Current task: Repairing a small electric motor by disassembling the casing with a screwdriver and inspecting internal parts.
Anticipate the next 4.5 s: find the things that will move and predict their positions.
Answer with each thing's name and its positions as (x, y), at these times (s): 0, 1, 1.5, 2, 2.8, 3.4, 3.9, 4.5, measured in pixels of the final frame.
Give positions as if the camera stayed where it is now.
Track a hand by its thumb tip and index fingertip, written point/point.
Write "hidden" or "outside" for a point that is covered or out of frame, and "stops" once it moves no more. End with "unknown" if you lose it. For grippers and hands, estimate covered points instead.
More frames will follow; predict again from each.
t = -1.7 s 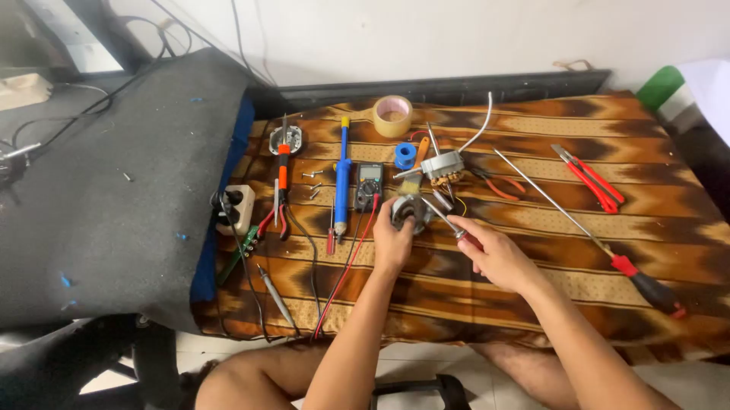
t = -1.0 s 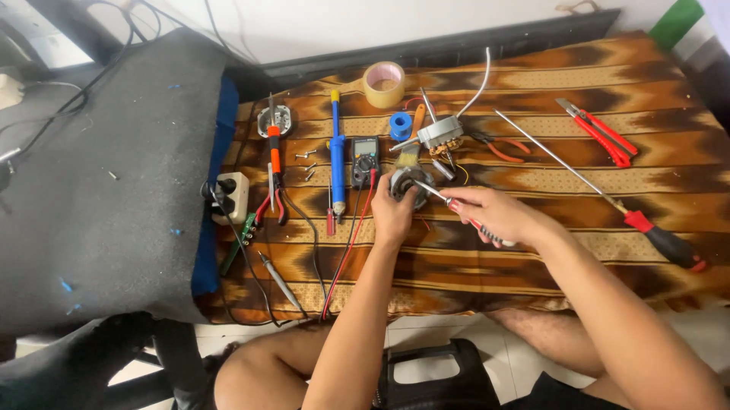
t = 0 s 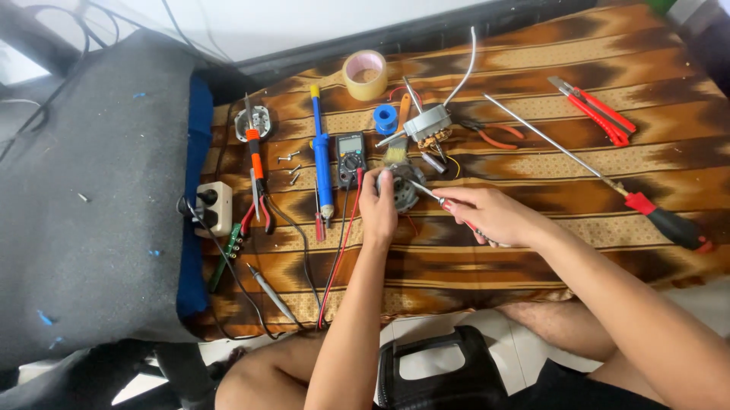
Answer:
round metal motor end cover: (401, 188) (428, 195) (420, 195) (396, 164) (415, 180) (400, 162) (415, 174) (418, 176)
flag-patterned screwdriver: (463, 216) (465, 185) (429, 167) (491, 146) (492, 145) (463, 179) (497, 147) (474, 157)
left hand: (387, 174)/(388, 169) (415, 168)/(407, 187) (403, 166)/(404, 184) (387, 163)/(378, 160) (433, 201)/(407, 162) (426, 172)/(430, 159) (407, 168)/(406, 157) (431, 188)/(412, 148)
right hand: (453, 208)/(437, 195) (460, 186)/(452, 185) (427, 189)/(425, 190) (483, 157)/(494, 128) (489, 156)/(497, 131) (481, 177)/(475, 172) (523, 142)/(530, 124) (497, 153)/(507, 136)

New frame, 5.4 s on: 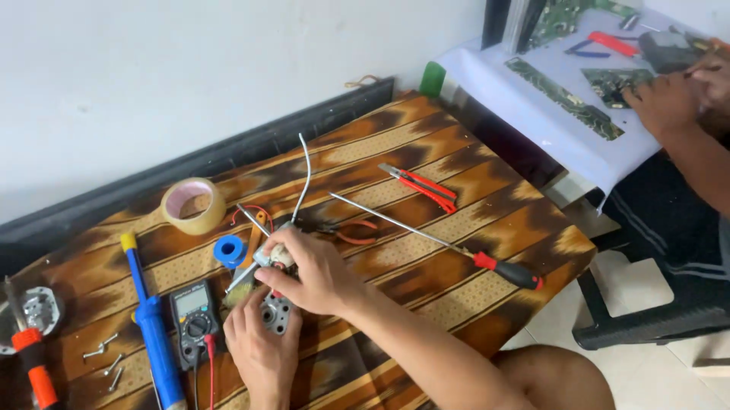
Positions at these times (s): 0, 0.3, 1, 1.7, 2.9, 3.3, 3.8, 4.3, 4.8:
round metal motor end cover: (275, 312) (273, 315) (269, 319) stops
flag-patterned screwdriver: (281, 261) (286, 272) (285, 274) (285, 275) (285, 274) (285, 275) (285, 275) (286, 284) (285, 284)
left hand: (289, 307)/(262, 288) (290, 309)/(261, 292) (274, 306)/(267, 295) stops
right hand: (258, 272)/(269, 252) (263, 284)/(270, 258) (265, 285)/(271, 259) (264, 289)/(271, 258) (264, 286)/(272, 258) (265, 288)/(270, 260) (265, 288)/(270, 260) (265, 299)/(267, 267) (265, 297)/(267, 268)

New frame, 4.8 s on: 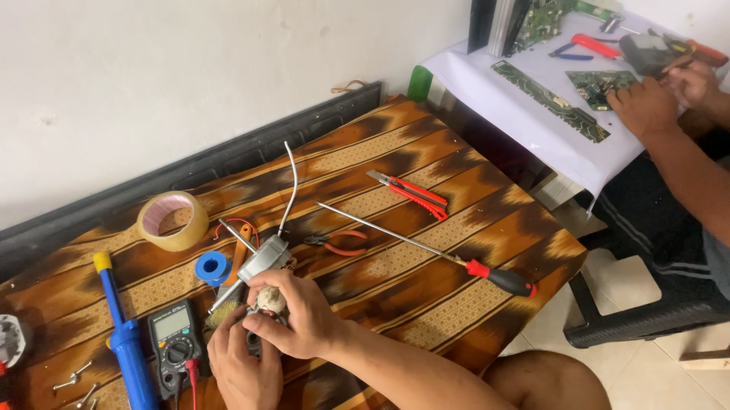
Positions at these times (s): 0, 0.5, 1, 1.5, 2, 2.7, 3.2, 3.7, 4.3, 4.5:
round metal motor end cover: (254, 343) (254, 341) (262, 339) (262, 328) (266, 329) (234, 353) stops
flag-patterned screwdriver: (270, 304) (270, 302) (273, 300) (278, 293) (269, 306) (237, 312) (227, 316) (248, 306) (210, 307) (210, 310)
orange-handled cutting pliers: (339, 243) (339, 243) (339, 243) (339, 243) (339, 243) (335, 239) (333, 237) (214, 325) (249, 287) (256, 299)
left hand: (262, 323)/(254, 316) (265, 329)/(254, 315) (279, 336)/(260, 306) (295, 337)/(251, 305) (297, 334)/(260, 309) (256, 306)/(236, 289) (250, 304)/(234, 301) (264, 304)/(239, 281) (234, 302)/(213, 292) (236, 302)/(214, 294)
right hand: (248, 320)/(251, 288) (249, 320)/(253, 287) (251, 322)/(259, 282) (267, 292)/(277, 255) (260, 312)/(268, 281) (299, 246)/(293, 214) (332, 254)/(343, 237) (253, 324)/(216, 282) (280, 287)/(261, 240) (282, 298)/(261, 263)

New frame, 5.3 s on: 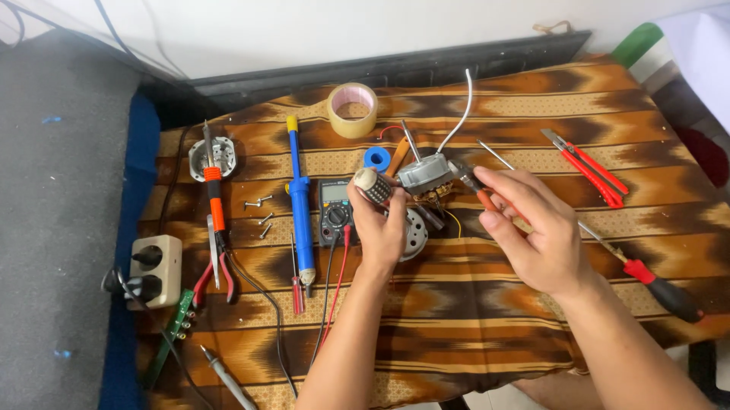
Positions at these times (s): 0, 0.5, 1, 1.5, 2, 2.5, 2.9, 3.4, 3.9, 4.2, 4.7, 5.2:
flag-patterned screwdriver: (375, 189) (376, 189) (387, 191) (389, 191) (424, 214) (448, 227) (377, 195) (377, 197) (366, 195) (390, 194) (416, 204) (385, 198)
orange-handled cutting pliers: (481, 196) (461, 202) (428, 179) (472, 157) (446, 193) (485, 237) (504, 174) (498, 173) (492, 171) (498, 171) (493, 177) (488, 182)
left hand: (396, 190)/(370, 170) (394, 190)/(371, 172) (408, 195)/(380, 174) (409, 195)/(383, 173) (436, 215)/(430, 194) (453, 234)/(450, 210) (399, 196)/(380, 181) (404, 195)/(384, 182) (390, 192)/(372, 180) (410, 195)/(388, 179) (432, 213)/(413, 185) (405, 197)/(385, 179)
right hand: (487, 209)/(479, 176) (467, 219)/(456, 183) (424, 197)/(420, 134) (474, 172)/(462, 132) (450, 210)/(438, 167) (482, 249)/(477, 210) (494, 184)/(508, 153) (491, 178)/(500, 155) (484, 180)/(494, 154) (499, 182)/(501, 157) (442, 207)/(430, 189) (483, 189)/(489, 169)

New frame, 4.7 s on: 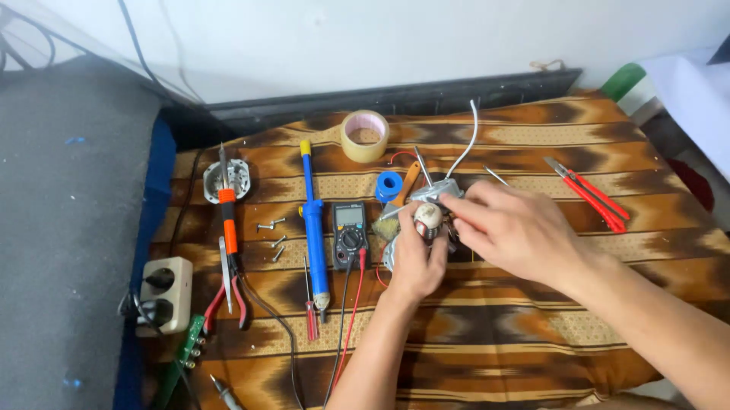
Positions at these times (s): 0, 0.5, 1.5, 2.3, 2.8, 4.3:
round metal motor end cover: (392, 255) (392, 255) (421, 251) (391, 219) (400, 217) (404, 235)
flag-patterned screwdriver: (428, 221) (398, 214) (565, 162) (485, 215) (482, 226) (448, 249)
left hand: (444, 230)/(425, 202) (417, 214)/(398, 195) (446, 278)/(412, 221) (366, 203)/(387, 188) (403, 210)/(393, 204) (411, 246)/(401, 225)
right hand: (459, 223)/(446, 206) (488, 208)/(494, 188) (598, 187)/(576, 184) (474, 218)/(475, 213) (475, 240)/(481, 209) (453, 253)/(436, 234)

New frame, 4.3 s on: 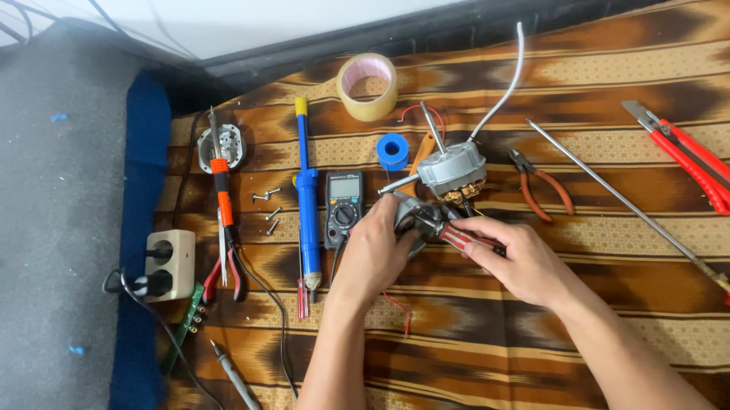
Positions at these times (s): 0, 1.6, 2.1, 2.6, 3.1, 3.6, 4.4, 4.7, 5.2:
round metal motor end cover: (408, 222) (427, 242) stops
flag-patterned screwdriver: (463, 239) (564, 132) (541, 146) (521, 149) (521, 146) (512, 199) (444, 218) (380, 233) (383, 261)
red-handled long-nose pliers: (225, 271) (225, 255) (210, 268) (232, 274) (166, 276) (358, 265) (481, 234) (541, 184) (528, 181)
left hand: (416, 235)/(405, 210) (249, 274)/(224, 278) (214, 271)/(208, 276) (203, 244)/(197, 271) (227, 252)/(221, 265) (330, 274)/(343, 288) (471, 223)/(453, 204) (412, 248)/(362, 220) (406, 267)/(357, 243)
right hand: (469, 245)/(450, 220) (580, 122)/(557, 136) (535, 153)/(549, 140) (518, 159)/(528, 141) (518, 156)/(528, 138) (508, 206)/(488, 188) (497, 212)/(456, 195) (548, 170)/(563, 124) (529, 173)/(530, 136)

